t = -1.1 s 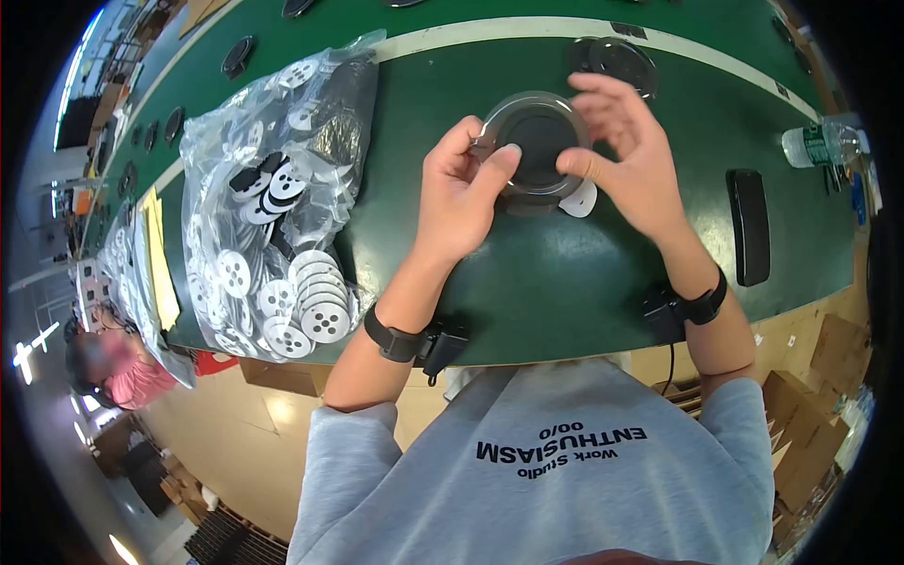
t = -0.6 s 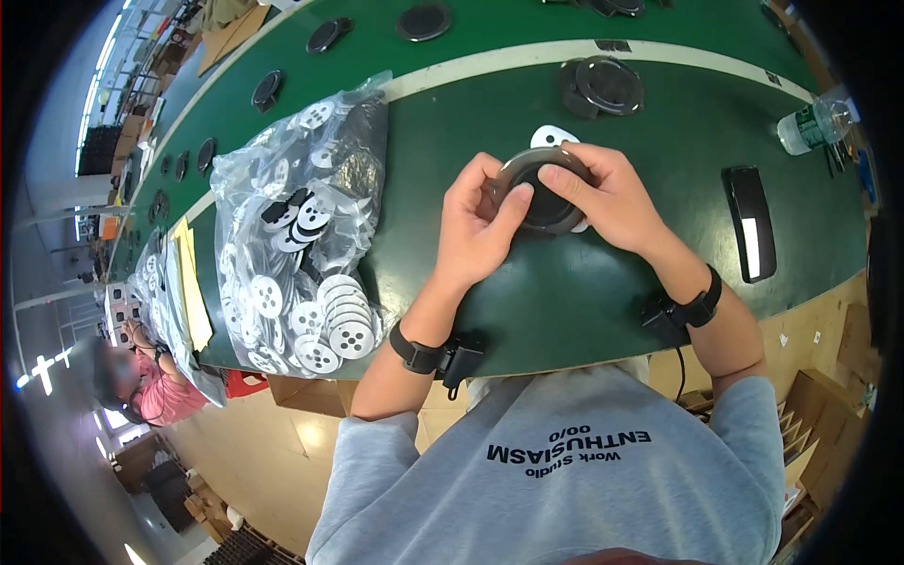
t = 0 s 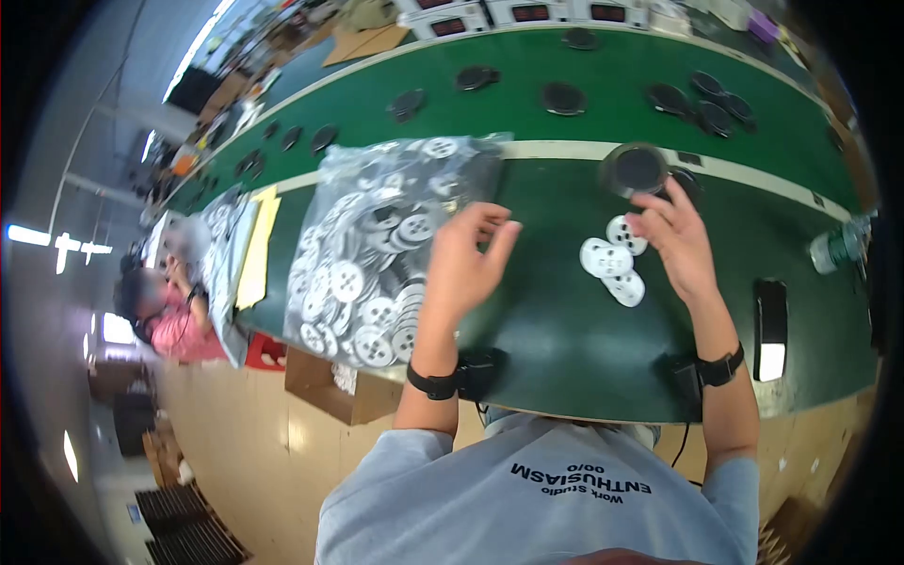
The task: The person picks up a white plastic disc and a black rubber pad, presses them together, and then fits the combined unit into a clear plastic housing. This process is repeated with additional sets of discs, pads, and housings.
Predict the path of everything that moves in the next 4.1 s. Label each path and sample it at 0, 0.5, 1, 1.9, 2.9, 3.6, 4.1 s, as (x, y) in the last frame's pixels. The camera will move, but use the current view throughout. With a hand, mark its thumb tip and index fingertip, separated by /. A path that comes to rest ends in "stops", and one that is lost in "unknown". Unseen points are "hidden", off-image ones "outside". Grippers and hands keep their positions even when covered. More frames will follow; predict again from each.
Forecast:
clear round housing with black center: (637, 169) (635, 62) (635, 62) hidden hidden hidden hidden
white perforated disc: hidden (418, 225) (422, 219) (621, 227) (620, 230) (630, 233) (636, 235)
black perforated rubber pad: hidden hidden hidden hidden (621, 236) (630, 234) (601, 231)
left hand: (509, 228)/(504, 218) (421, 231)/(405, 213) (415, 226)/(406, 224) (607, 251)/(612, 243) (607, 257)/(611, 246) (599, 241)/(605, 239) (581, 229)/(585, 226)
right hand: (644, 213)/(648, 184) (617, 244)/(615, 217) (615, 254)/(610, 250) (630, 253)/(632, 241) (630, 258)/(634, 250) (640, 256)/(649, 254) (652, 247)/(659, 246)

